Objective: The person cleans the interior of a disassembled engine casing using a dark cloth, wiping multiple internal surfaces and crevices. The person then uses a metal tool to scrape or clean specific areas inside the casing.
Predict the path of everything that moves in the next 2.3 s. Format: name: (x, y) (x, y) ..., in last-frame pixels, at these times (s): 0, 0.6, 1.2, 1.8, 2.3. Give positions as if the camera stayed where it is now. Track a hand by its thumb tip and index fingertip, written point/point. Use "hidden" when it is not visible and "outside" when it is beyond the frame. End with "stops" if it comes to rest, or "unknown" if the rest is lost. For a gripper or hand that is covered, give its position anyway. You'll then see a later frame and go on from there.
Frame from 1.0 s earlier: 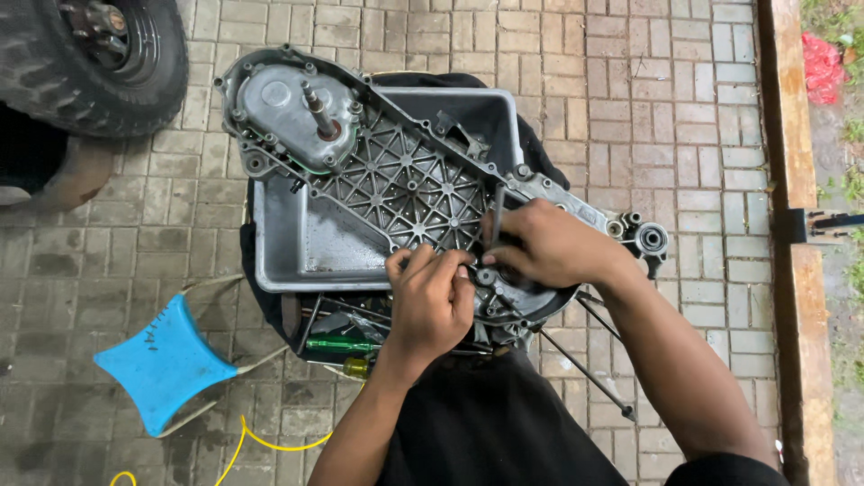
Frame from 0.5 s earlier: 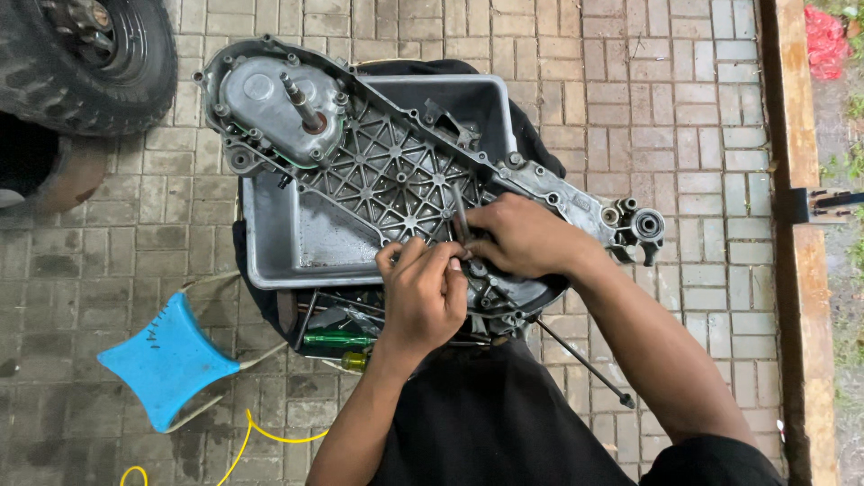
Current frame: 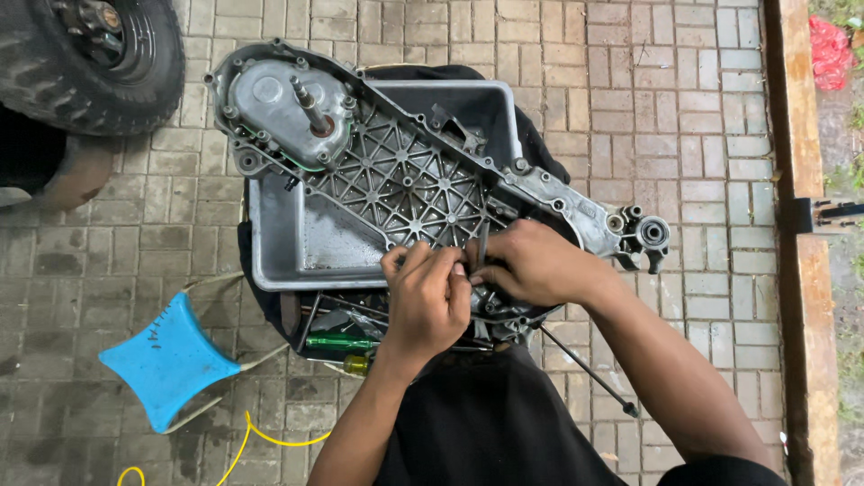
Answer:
long dark metal tool: (482, 244) (507, 224) (502, 238) (595, 278) (406, 382)
left hand: (455, 266)/(466, 264) (454, 265)/(466, 261) (454, 267)/(466, 261) (421, 285)/(435, 270) (364, 383)/(369, 378)
right hand: (470, 276)/(478, 273) (499, 244)/(503, 236) (488, 261)/(485, 254) (528, 312)/(526, 293) (441, 403)/(438, 392)

